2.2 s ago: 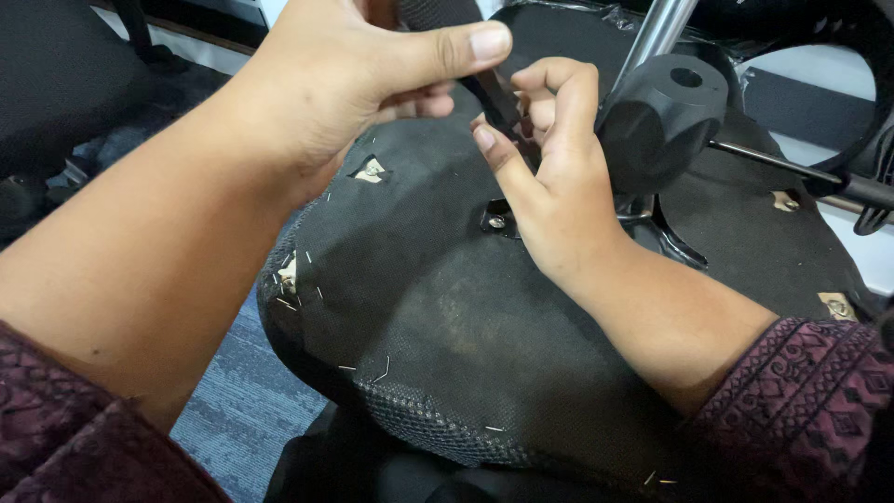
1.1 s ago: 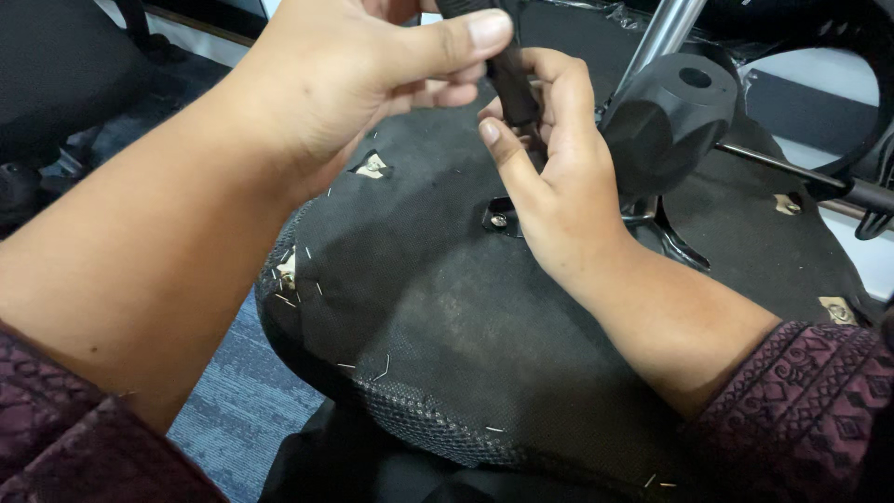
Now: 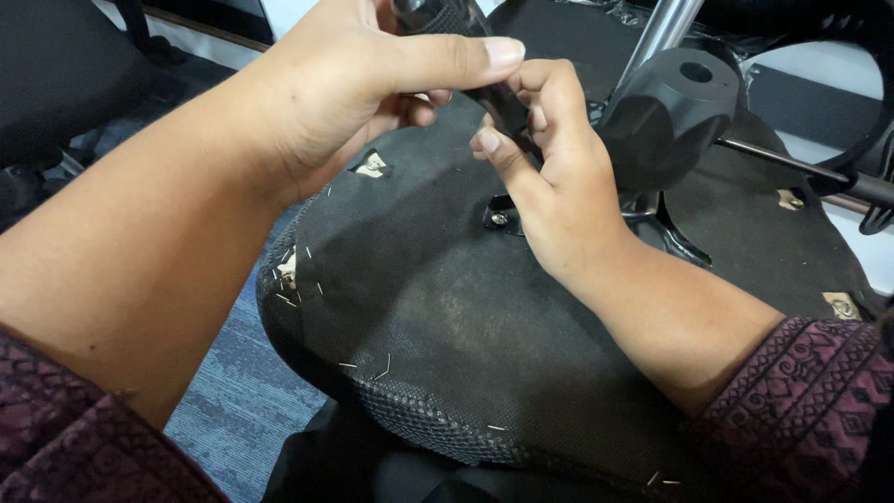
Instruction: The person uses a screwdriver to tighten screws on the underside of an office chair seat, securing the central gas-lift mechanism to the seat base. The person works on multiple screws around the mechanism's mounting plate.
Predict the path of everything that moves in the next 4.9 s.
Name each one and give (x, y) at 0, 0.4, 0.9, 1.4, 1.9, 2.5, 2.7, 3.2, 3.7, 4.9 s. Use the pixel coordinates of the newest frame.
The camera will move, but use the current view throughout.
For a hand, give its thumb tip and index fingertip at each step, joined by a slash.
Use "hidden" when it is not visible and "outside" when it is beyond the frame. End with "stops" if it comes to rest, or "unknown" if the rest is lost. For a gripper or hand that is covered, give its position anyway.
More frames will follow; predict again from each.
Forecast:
black-handled screwdriver: (499, 101) (521, 69) (480, 93) (506, 76) (488, 93) (503, 88) (503, 89) (514, 89) (495, 98) (508, 88)
left hand: (486, 67)/(476, 54) (485, 29)/(494, 29) outside/(444, 19) (443, 21)/(444, 14) (480, 29)/(459, 50) (470, 27)/(474, 31) (473, 29)/(473, 34) (475, 37)/(481, 39) (483, 39)/(468, 62) (491, 34)/(484, 48)
right hand: (481, 131)/(497, 93) (510, 103)/(525, 79) (472, 117)/(508, 76) (478, 125)/(517, 58) (482, 128)/(502, 90) (486, 112)/(493, 95) (486, 112)/(492, 87) (499, 107)/(529, 76) (479, 115)/(516, 80) (500, 115)/(521, 74)

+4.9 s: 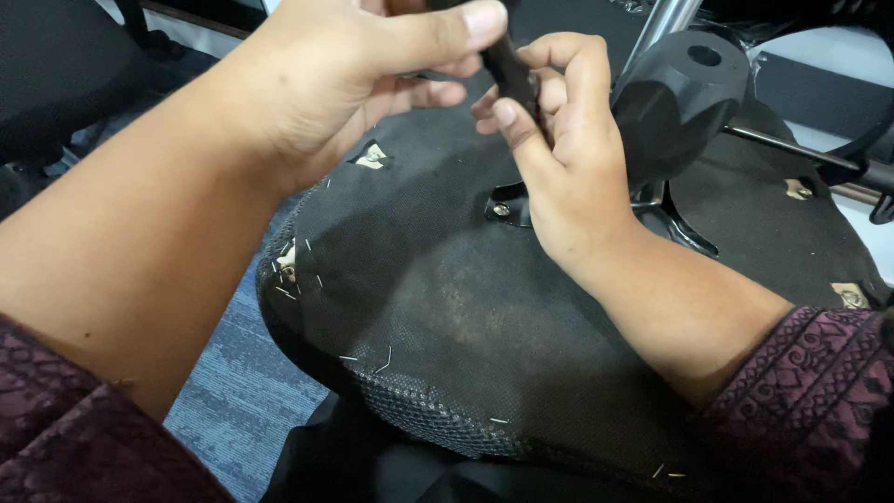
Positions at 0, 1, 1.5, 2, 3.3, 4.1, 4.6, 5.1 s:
black-handled screwdriver: (510, 75) (507, 72) (533, 75) (532, 73) (512, 67) (512, 80) (498, 76) (513, 78)
left hand: (493, 17)/(485, 32) (487, 23)/(488, 31) (500, 23)/(515, 17) (500, 19)/(513, 21) outside (487, 24)/(488, 26) (469, 10)/(473, 15) (478, 14)/(489, 28)

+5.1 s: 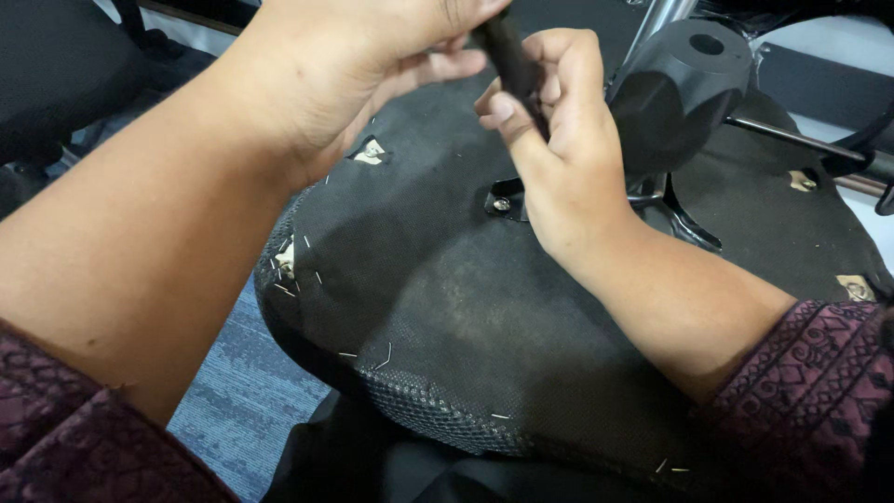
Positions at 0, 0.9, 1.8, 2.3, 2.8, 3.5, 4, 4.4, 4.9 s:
black-handled screwdriver: (513, 67) (516, 68) (468, 125) (462, 112) (435, 114) (465, 82) (464, 77) (466, 100) (446, 135)
left hand: (476, 0)/(488, 15) outside/(491, 6) (443, 179)/(450, 112) (429, 106)/(417, 42) (373, 109)/(365, 85) (393, 22)/outside (382, 50)/outside (409, 105)/(418, 19) (404, 155)/(392, 95)
right hand: (493, 92)/(513, 57) (493, 79)/(530, 35) (457, 151)/(493, 111) (452, 151)/(493, 100) (447, 147)/(454, 98) (467, 124)/(481, 73) (474, 108)/(476, 49) (466, 132)/(490, 97) (448, 166)/(472, 122)

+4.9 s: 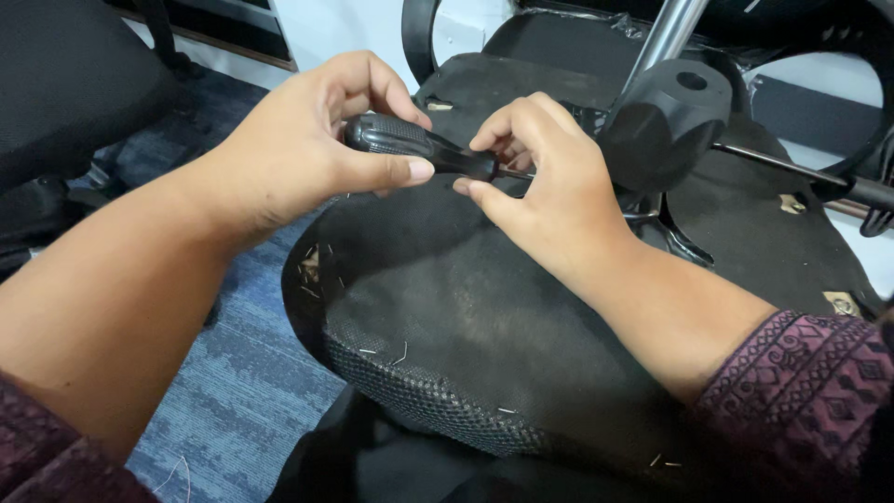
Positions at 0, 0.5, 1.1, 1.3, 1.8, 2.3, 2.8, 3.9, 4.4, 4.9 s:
black-handled screwdriver: (460, 161) (459, 170) (459, 173) (462, 180) (454, 173) (456, 163) (452, 171) (457, 180) (457, 183) (469, 125)
left hand: (422, 180)/(411, 126) (421, 211)/(430, 145) (430, 192)/(423, 159) (442, 195)/(419, 178) (421, 212)/(427, 129) (425, 200)/(411, 122) (416, 191)/(399, 145) (422, 231)/(417, 144) (424, 163)/(406, 192) (413, 129)/(403, 85)
right hand: (461, 188)/(483, 149) (464, 193)/(480, 161) (469, 199)/(475, 149) (470, 206)/(480, 165) (470, 202)/(481, 160) (471, 196)/(483, 150) (471, 205)/(482, 155) (472, 206)/(481, 165) (471, 210)/(482, 162) (491, 169)/(504, 123)

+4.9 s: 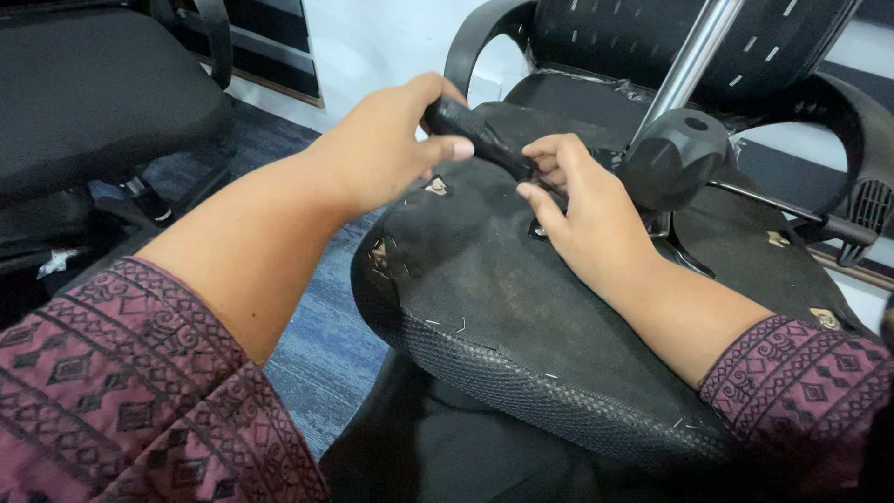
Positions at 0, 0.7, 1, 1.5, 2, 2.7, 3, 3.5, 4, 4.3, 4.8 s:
black-handled screwdriver: (504, 155) (512, 133) (510, 124) (502, 140) (486, 140) (480, 191) (483, 189) (504, 160) (516, 134) stops
left hand: (459, 155)/(451, 120) (466, 84)/(442, 78) (455, 83)/(462, 45) (450, 105)/(444, 84) (431, 96)/(412, 86) (442, 87)/(431, 138) (442, 125)/(418, 132) (482, 171)/(479, 128) (504, 130)/(503, 66) stops
right hand: (521, 191)/(533, 155) (533, 172)/(539, 133) (532, 176)/(540, 138) (517, 203)/(511, 176) (514, 203)/(503, 180) (521, 203)/(522, 188) (516, 210)/(518, 180) (530, 190)/(533, 155) (544, 183)/(540, 132) (543, 181)/(539, 130) (544, 175)/(538, 132)

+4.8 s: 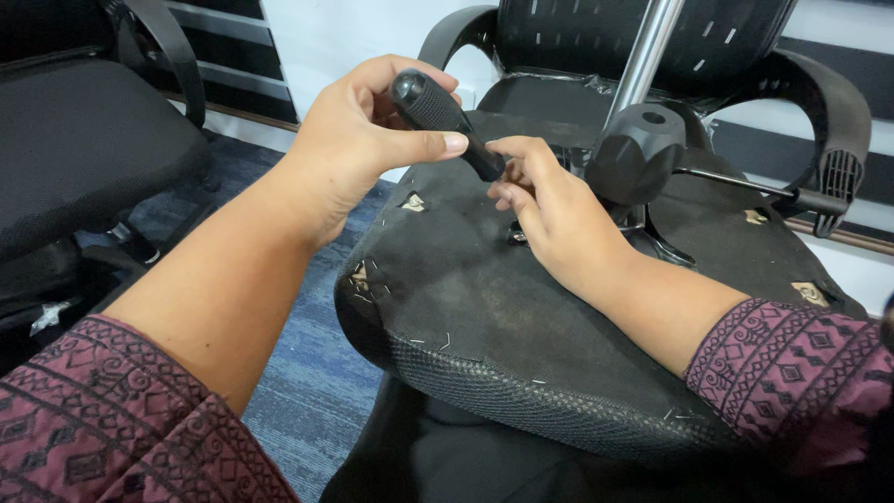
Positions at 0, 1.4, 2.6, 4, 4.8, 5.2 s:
black-handled screwdriver: (476, 154) (485, 188) (527, 181) (510, 121) (515, 108) (514, 113)
left hand: (459, 149)/(452, 90) (459, 213)/(441, 161) (525, 218)/(513, 157) (500, 86)/(482, 41) (512, 52)/(477, 41) (518, 69)/(471, 59)
right hand: (507, 188)/(497, 146) (488, 210)/(514, 176) (520, 210)/(526, 144) (510, 138)/(503, 92) (525, 132)/(515, 114) (525, 145)/(535, 133)

